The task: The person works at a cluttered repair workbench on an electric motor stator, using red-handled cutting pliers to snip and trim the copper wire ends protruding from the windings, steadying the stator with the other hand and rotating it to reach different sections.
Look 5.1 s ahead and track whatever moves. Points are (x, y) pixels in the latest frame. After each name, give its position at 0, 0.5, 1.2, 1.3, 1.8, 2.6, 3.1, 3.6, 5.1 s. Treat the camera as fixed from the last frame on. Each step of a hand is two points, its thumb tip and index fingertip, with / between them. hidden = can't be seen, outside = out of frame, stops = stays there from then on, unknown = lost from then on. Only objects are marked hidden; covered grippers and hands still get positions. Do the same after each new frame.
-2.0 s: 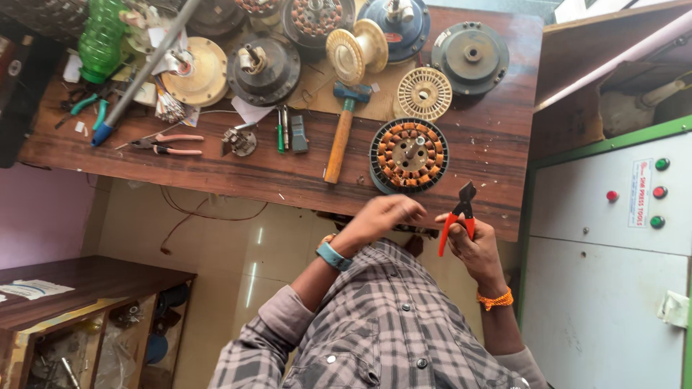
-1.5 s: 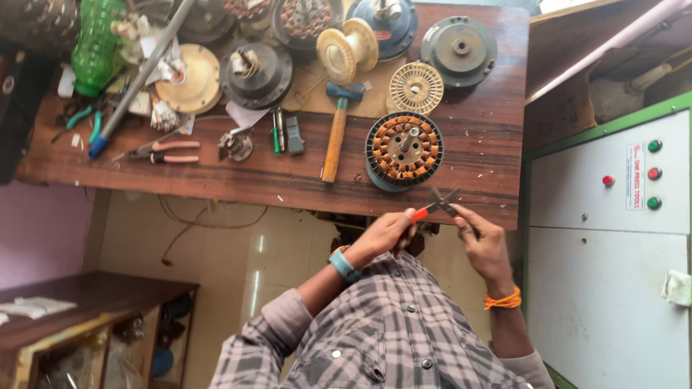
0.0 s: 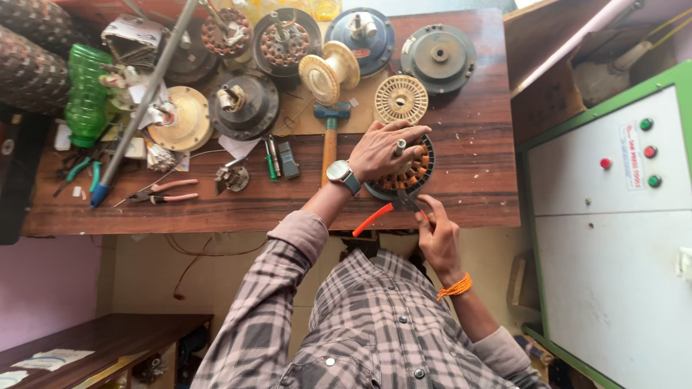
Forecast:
red-handled cutting pliers: (400, 205) (402, 204) (397, 208) (398, 207) (403, 205) (459, 214) (471, 200) (435, 202) (429, 210)
copper-wound motor stator: (398, 160) (391, 154) (391, 154) (391, 154) (394, 149) (411, 153) (412, 152) (412, 152) (409, 157)
left hand: (422, 149)/(427, 126) (367, 209)/(357, 213) (364, 228)/(364, 219) (362, 220)/(363, 211) (384, 180)/(380, 146) (419, 186)/(420, 173) (451, 205)/(467, 222) (416, 181)/(402, 154) (435, 147)/(432, 133)
right hand: (418, 212)/(422, 194) (416, 223)/(416, 193) (396, 220)/(380, 223) (397, 222)/(382, 224) (388, 221)/(380, 211) (458, 227)/(465, 211) (481, 206)/(476, 191) (459, 211)/(450, 202) (452, 220)/(441, 211)

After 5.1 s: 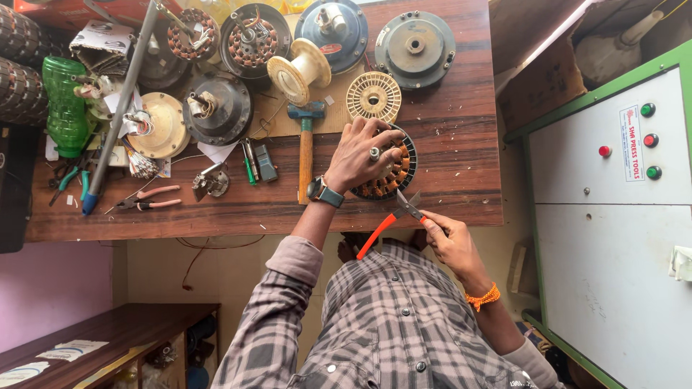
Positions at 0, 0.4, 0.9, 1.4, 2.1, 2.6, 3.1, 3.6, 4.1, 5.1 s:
red-handled cutting pliers: (403, 213) (400, 208) (388, 203) (385, 210) (387, 202) (381, 204) (389, 202) (394, 202) (398, 191) (398, 196)
copper-wound motor stator: (379, 161) (380, 160) (379, 161) (374, 160) (366, 148) (366, 148) (370, 147) (375, 148) (373, 147) (367, 146)
left hand: (401, 153)/(401, 136) (400, 152)/(401, 136) (397, 152)/(403, 129) (392, 157)/(403, 143) (376, 252)/(371, 260) (364, 234)/(369, 222) (392, 155)/(378, 104) (386, 145)/(391, 122) (382, 136)/(390, 115) (368, 203)/(369, 215)
right hand: (426, 224)/(417, 213) (426, 218)/(416, 211) (410, 209)/(409, 200) (408, 212)/(404, 206) (401, 215)/(392, 205) (389, 215)/(375, 225) (391, 212)/(381, 227) (390, 217)/(401, 229) (410, 206)/(412, 195) (418, 209)/(414, 191)

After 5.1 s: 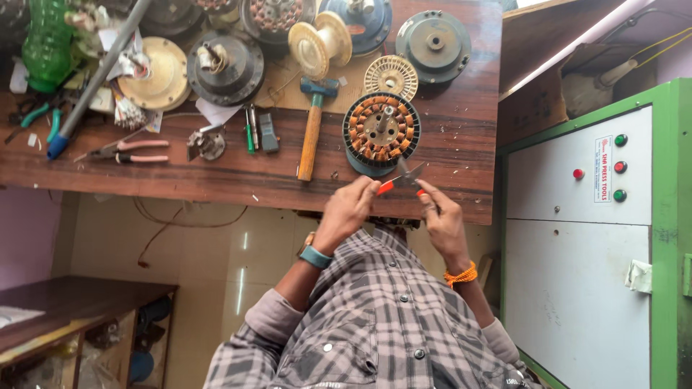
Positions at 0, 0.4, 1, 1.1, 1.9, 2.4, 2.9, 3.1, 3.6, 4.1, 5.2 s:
red-handled cutting pliers: (403, 182) (390, 177) (382, 177) (382, 176) (382, 186) (398, 191) (416, 187) (395, 187) (393, 181) (380, 180) (384, 184)
left hand: (373, 185)/(370, 197) (374, 158)/(369, 134) (371, 169)/(375, 155) (373, 170)/(377, 157) (363, 206)/(361, 203) (359, 174)/(357, 169) (404, 193)/(402, 211) (375, 172)/(370, 160) (402, 126)/(401, 102) (399, 130)/(400, 86) (377, 231)/(366, 234)
right hand: (421, 196)/(419, 179) (413, 188)/(409, 175) (403, 185)/(398, 176) (401, 185)/(394, 182) (396, 184)/(366, 197) (389, 194)/(390, 191) (423, 194)/(423, 179) (410, 195)/(406, 186) (413, 187)/(394, 187) (397, 180)/(393, 176) (399, 196)/(396, 174)

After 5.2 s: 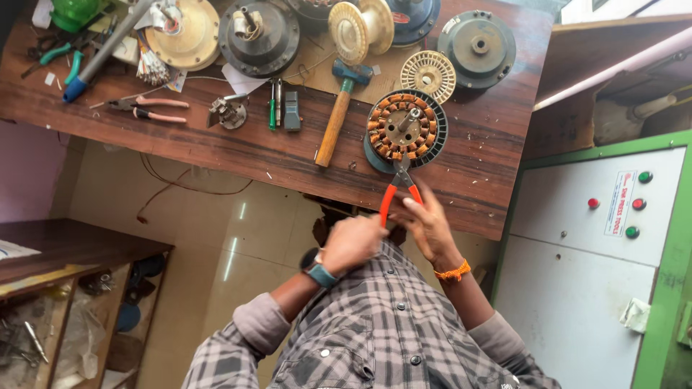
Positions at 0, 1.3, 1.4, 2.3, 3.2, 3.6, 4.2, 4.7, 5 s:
red-handled cutting pliers: (401, 184) (401, 176) (405, 179) (426, 189) (399, 186) (402, 182) (398, 176) (390, 169) (392, 177)
left hand: (386, 229)/(374, 230) (431, 121)/(433, 83) (429, 125)/(431, 82) (390, 174)/(383, 169) (420, 131)/(422, 103) (419, 127)/(427, 98) (416, 128)/(436, 109) (407, 119)/(407, 79) (357, 206)/(350, 209)
right hand: (415, 199)/(414, 176) (404, 193)/(408, 173) (403, 193)/(409, 184) (446, 203)/(443, 187) (419, 201)/(415, 187) (418, 195)/(410, 187) (414, 188)/(416, 177) (407, 187)/(403, 173) (405, 193)/(403, 172)

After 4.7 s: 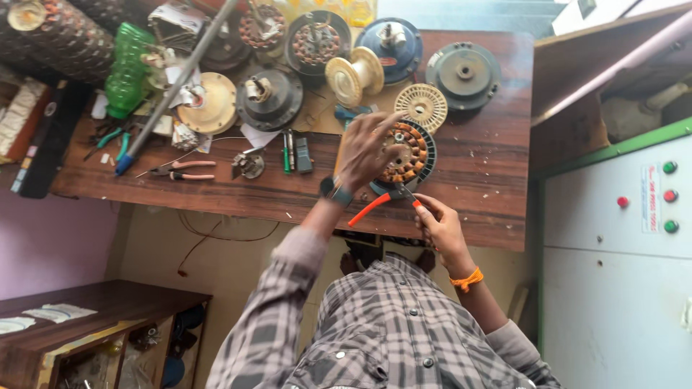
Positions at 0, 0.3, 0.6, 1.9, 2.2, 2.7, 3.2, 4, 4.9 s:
red-handled cutting pliers: (399, 196) (402, 202) (398, 202) (407, 206) (432, 217) (467, 196) (415, 206) (409, 200) (407, 197)
left hand: (403, 148)/(398, 113) (372, 234)/(367, 237) (384, 247)/(375, 248) (374, 167)/(364, 130) (425, 148)/(428, 124) (425, 190)/(431, 185) (384, 202)/(380, 189) (421, 158)/(422, 130) (424, 146)/(433, 136)
right hand: (418, 211)/(413, 197) (415, 217)/(412, 197) (399, 213)/(373, 222) (402, 215)/(400, 212) (428, 228)/(428, 220) (483, 203)/(462, 194) (437, 215)/(432, 206) (434, 212)/(422, 209) (426, 207)/(428, 194)

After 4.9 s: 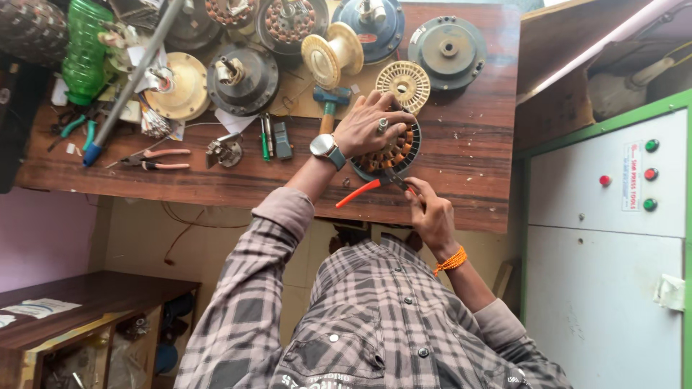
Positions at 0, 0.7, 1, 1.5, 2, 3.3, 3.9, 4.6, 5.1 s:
red-handled cutting pliers: (389, 182) (396, 184) (399, 185) (380, 187) (393, 183) (454, 187) (458, 194) (410, 190) (402, 181)
left hand: (405, 129)/(414, 118) (364, 221)/(357, 224) (383, 227)/(379, 231) (340, 211)/(346, 210) (344, 200)/(348, 195) (389, 167)/(389, 155) (391, 176)/(394, 162) (383, 187)/(374, 178) (403, 141)/(402, 100)
right hand: (408, 192)/(410, 179) (410, 203)/(407, 180) (400, 203)/(374, 209) (371, 201)/(360, 210) (379, 200)/(380, 203) (470, 197)/(452, 192) (470, 205)/(451, 199) (429, 202)/(418, 198) (421, 194)/(411, 190)

